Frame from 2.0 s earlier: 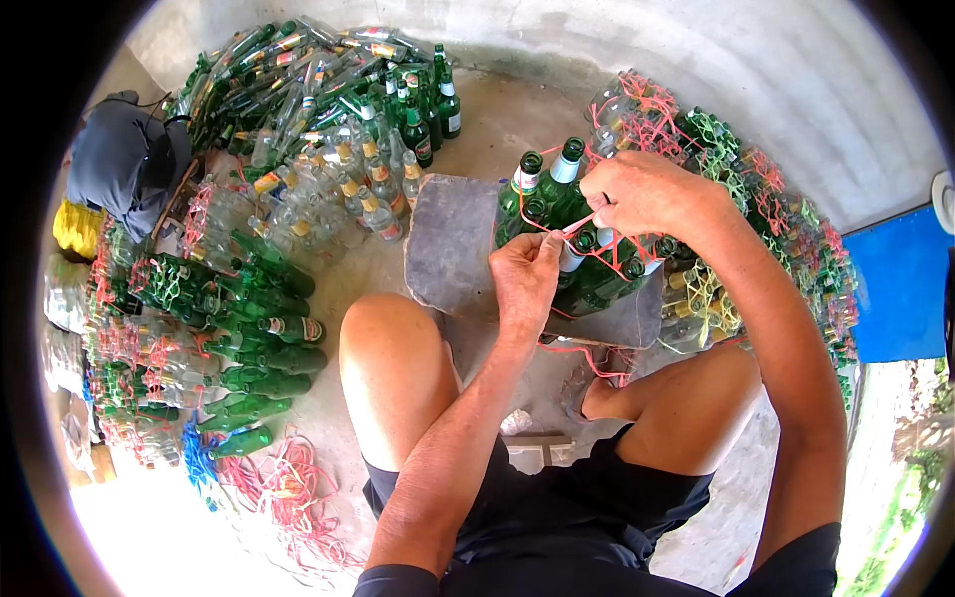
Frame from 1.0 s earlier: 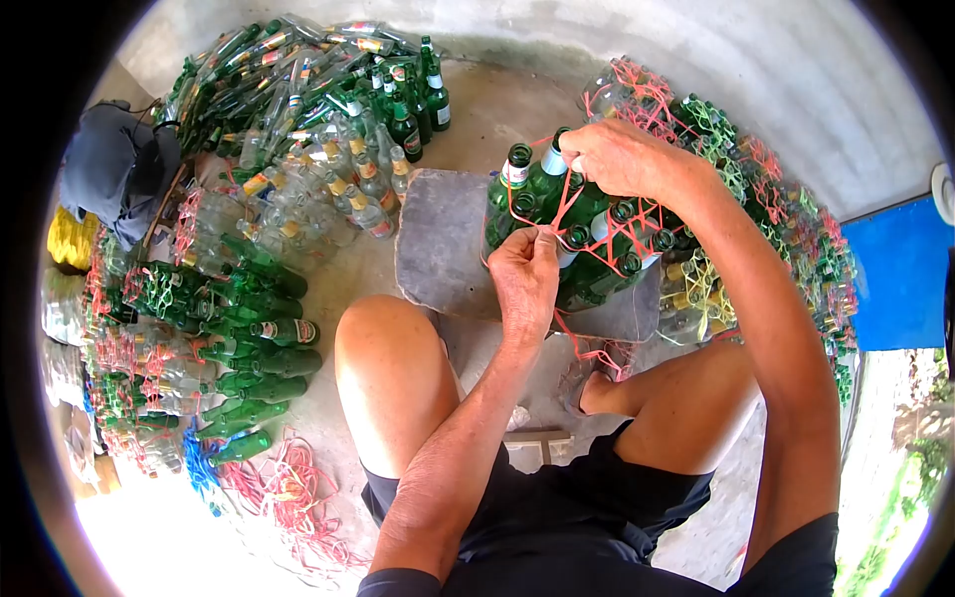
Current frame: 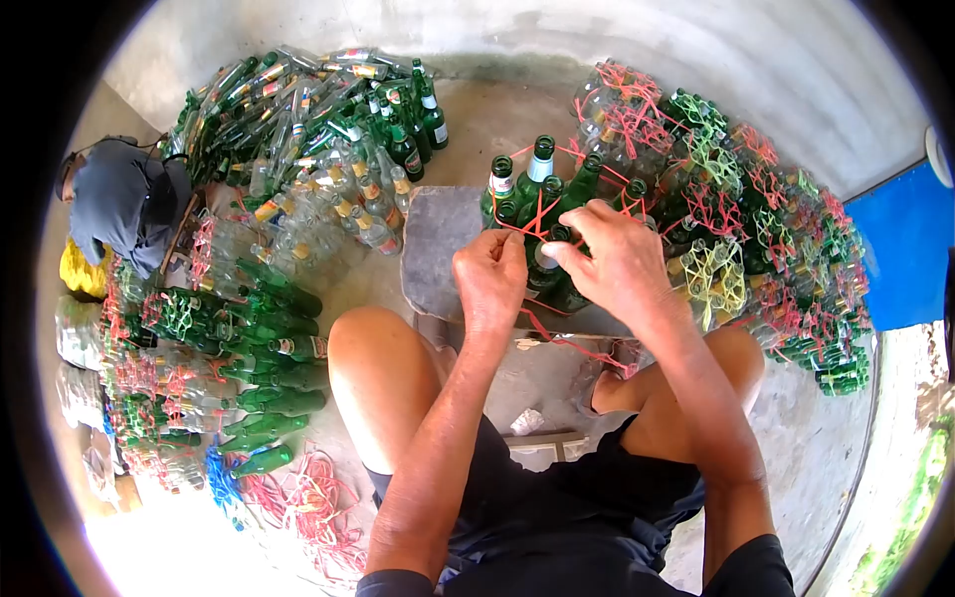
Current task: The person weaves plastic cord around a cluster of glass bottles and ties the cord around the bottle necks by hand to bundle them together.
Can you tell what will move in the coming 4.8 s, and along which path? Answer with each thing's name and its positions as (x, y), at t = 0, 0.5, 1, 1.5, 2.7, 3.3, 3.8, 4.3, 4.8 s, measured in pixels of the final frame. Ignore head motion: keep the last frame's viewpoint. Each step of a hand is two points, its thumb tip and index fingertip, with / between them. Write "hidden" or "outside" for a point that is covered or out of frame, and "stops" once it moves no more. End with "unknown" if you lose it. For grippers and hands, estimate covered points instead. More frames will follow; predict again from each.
cluster of green glass bottles: (555, 218) (562, 216) (572, 207) (559, 224) (585, 249) (597, 256) (569, 260) stops
red plastic cord: (537, 228) (536, 228) (541, 226) (531, 225) (557, 254) (588, 267) (561, 279) (547, 267) (554, 262)
left hand: (515, 235)/(516, 236) (504, 230)/(500, 234) (513, 188)/(503, 191) (499, 192)/(496, 193) (515, 249)/(514, 245) (551, 280)/(552, 276) (541, 271)/(543, 271) (541, 260)/(542, 267) (544, 261)/(548, 273)
right hand: (556, 240)/(575, 229) (558, 248)/(574, 238) (559, 249)/(575, 240) (561, 251)/(578, 242) (634, 258)/(646, 239) (660, 247)/(656, 222) (601, 247)/(579, 243) (583, 258)/(556, 273) (587, 255)/(584, 256)

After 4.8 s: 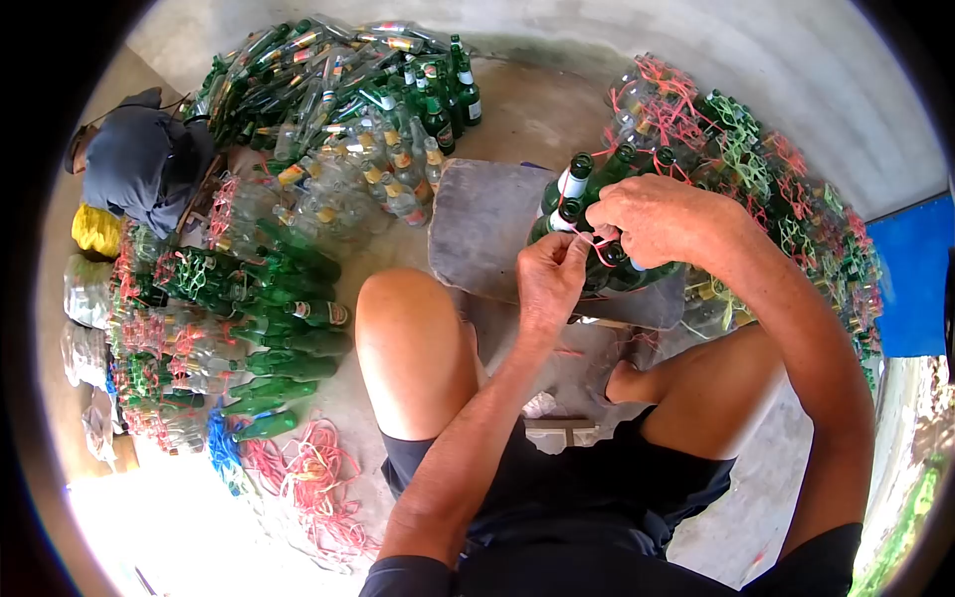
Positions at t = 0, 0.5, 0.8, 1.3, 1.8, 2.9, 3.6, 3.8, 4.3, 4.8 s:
cluster of green glass bottles: (604, 251) (604, 251) (604, 251) (604, 251) (604, 251) (620, 232) (644, 234) (648, 226) (647, 221) (651, 232)
red plastic cord: (594, 240) (606, 232) (605, 229) (604, 227) (604, 224) (602, 227) (621, 230) (616, 225) (606, 224) (603, 224)
left hand: (583, 239)/(585, 252) (590, 238)/(597, 242) (591, 236)/(597, 240) (588, 231)/(592, 249) (590, 233)/(597, 248) (576, 230)/(575, 241) (582, 203)/(570, 206) (590, 188)/(577, 189) (565, 183)/(561, 181) (550, 199)/(551, 199)
right hand: (629, 235)/(626, 237) (645, 198)/(656, 199) (641, 190)/(649, 186) (650, 181)/(643, 188) (647, 179)/(629, 182) (647, 193)/(647, 193) (649, 243)/(657, 240) (652, 244)/(658, 238) (648, 250)/(658, 245) (643, 274)/(661, 246)

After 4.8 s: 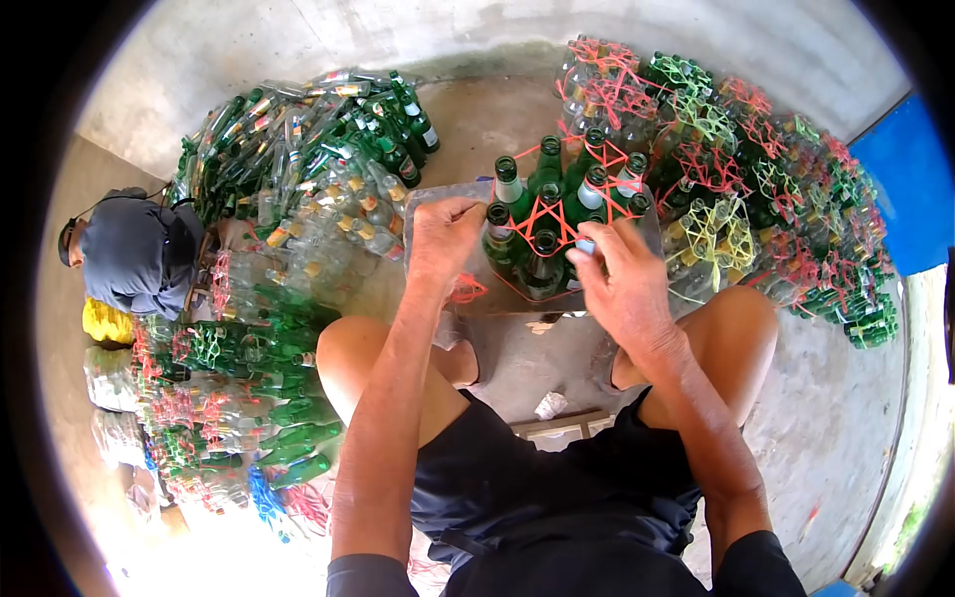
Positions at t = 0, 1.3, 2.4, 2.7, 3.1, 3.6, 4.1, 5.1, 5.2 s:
cluster of green glass bottles: (564, 218) (554, 205) (537, 204) stops
red plastic cord: (540, 221) (565, 227) (532, 235) (533, 233) (532, 229) (547, 222) (551, 215) (526, 230) (525, 233)
left hand: (482, 211)/(485, 210) (534, 254)/(541, 248) (534, 235)/(534, 245) (534, 233)/(533, 244) (527, 231)/(528, 246) (531, 228)/(537, 239) (534, 226)/(542, 239) (510, 248)/(516, 251) (503, 249)/(508, 253)
right hand: (577, 260)/(587, 227) (604, 236)/(598, 203) (578, 229)/(545, 243) (580, 224)/(559, 234) (580, 216)/(567, 216) (579, 186)/(592, 183) (573, 167)/(583, 166) (540, 203)/(557, 195) (537, 243)/(556, 227)

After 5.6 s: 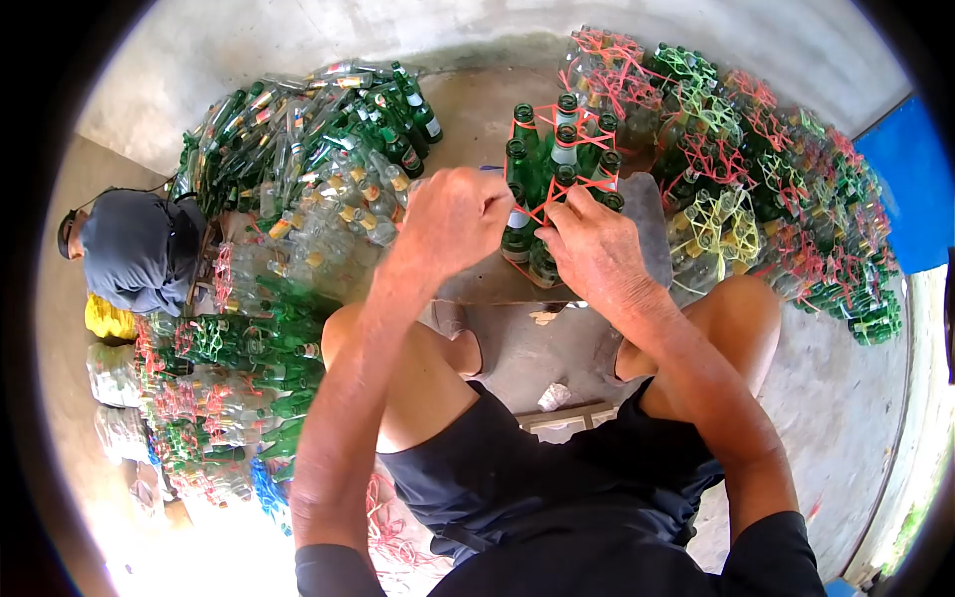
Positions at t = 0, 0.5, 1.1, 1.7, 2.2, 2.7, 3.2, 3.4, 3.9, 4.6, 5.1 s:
cluster of green glass bottles: (558, 187) (559, 179) (548, 185) (519, 187) stops
red plastic cord: (534, 213) (533, 210) (533, 210) (523, 209) (506, 182) (517, 175) (532, 178) (528, 175) (529, 172) (534, 177) (537, 179)
left hand: (497, 200)/(486, 210) (508, 175)/(503, 173) (488, 202)/(488, 200) (496, 197)/(493, 194) (514, 189)/(509, 186) (510, 176)/(509, 175) (513, 178)/(516, 178) (511, 178)/(513, 178) (512, 180)/(514, 179) (516, 179)/(521, 182) (519, 176)/(522, 183)
right hand: (545, 240)/(559, 225) (548, 238)/(557, 219) (549, 235)/(550, 213) (533, 171)/(522, 172) (532, 183)/(511, 182) (537, 180)/(544, 169) (556, 177)/(571, 175) (551, 171)/(569, 170) (551, 157)/(566, 154) (562, 173)/(587, 178) (562, 175)/(584, 178)

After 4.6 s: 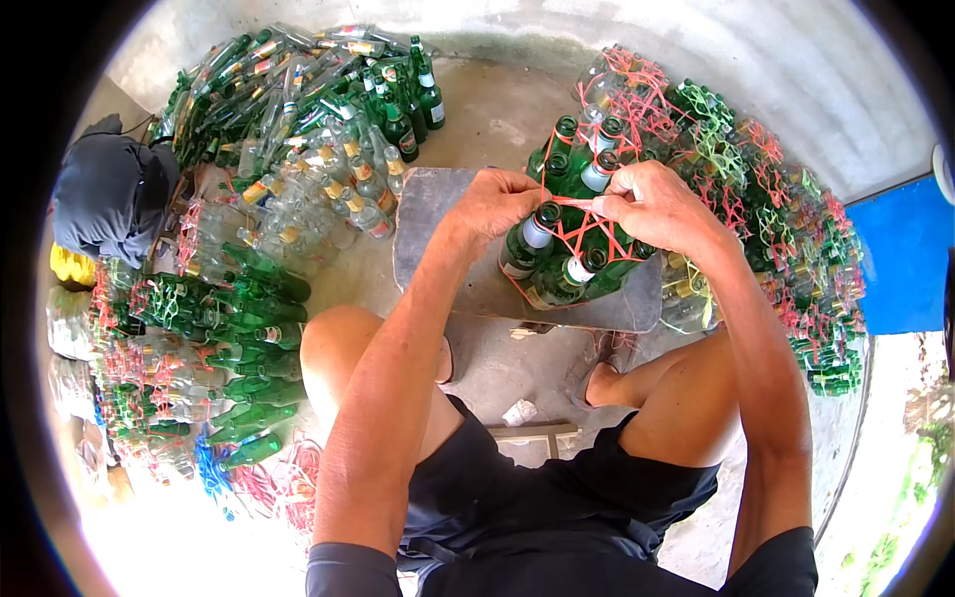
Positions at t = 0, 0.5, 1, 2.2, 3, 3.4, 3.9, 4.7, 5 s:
red plastic cord: (570, 201) (573, 205) (577, 205) (551, 195) (556, 200) (556, 200) (541, 212) stops
left hand: (549, 198)/(550, 201) (553, 196)/(551, 203) (551, 198)/(551, 204) (524, 191)/(526, 172) (530, 205)/(545, 196) (528, 202)/(537, 197) (513, 211)/(519, 199) (485, 275)/(492, 277) (488, 271)/(498, 276)
right hand: (605, 207)/(626, 216) (605, 208)/(623, 215) (620, 201)/(631, 208) (586, 188)/(590, 191) (578, 199)/(583, 193) (575, 199)/(579, 195) (572, 188)/(576, 192) (565, 182)/(566, 183) (572, 191)/(568, 187)

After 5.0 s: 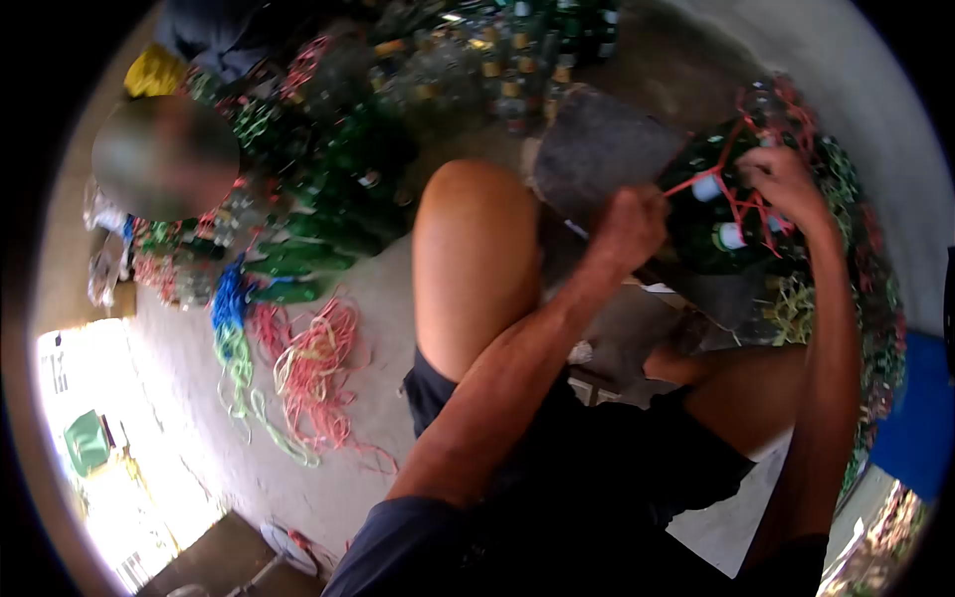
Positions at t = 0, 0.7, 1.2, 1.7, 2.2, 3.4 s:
red plastic cord: (707, 176) (694, 177) (690, 200) (690, 212) (690, 215) (738, 165)
left hand: (655, 198)/(658, 207) (659, 211)/(662, 224) (679, 242)/(682, 255) (679, 259)/(681, 272) (676, 261)/(677, 271) (589, 214)/(603, 196)
right hand: (748, 171)/(743, 166) (772, 210)/(772, 209) (752, 273)/(757, 267) (748, 320)/(753, 310) (766, 358)/(771, 347) (798, 374)/(807, 355)

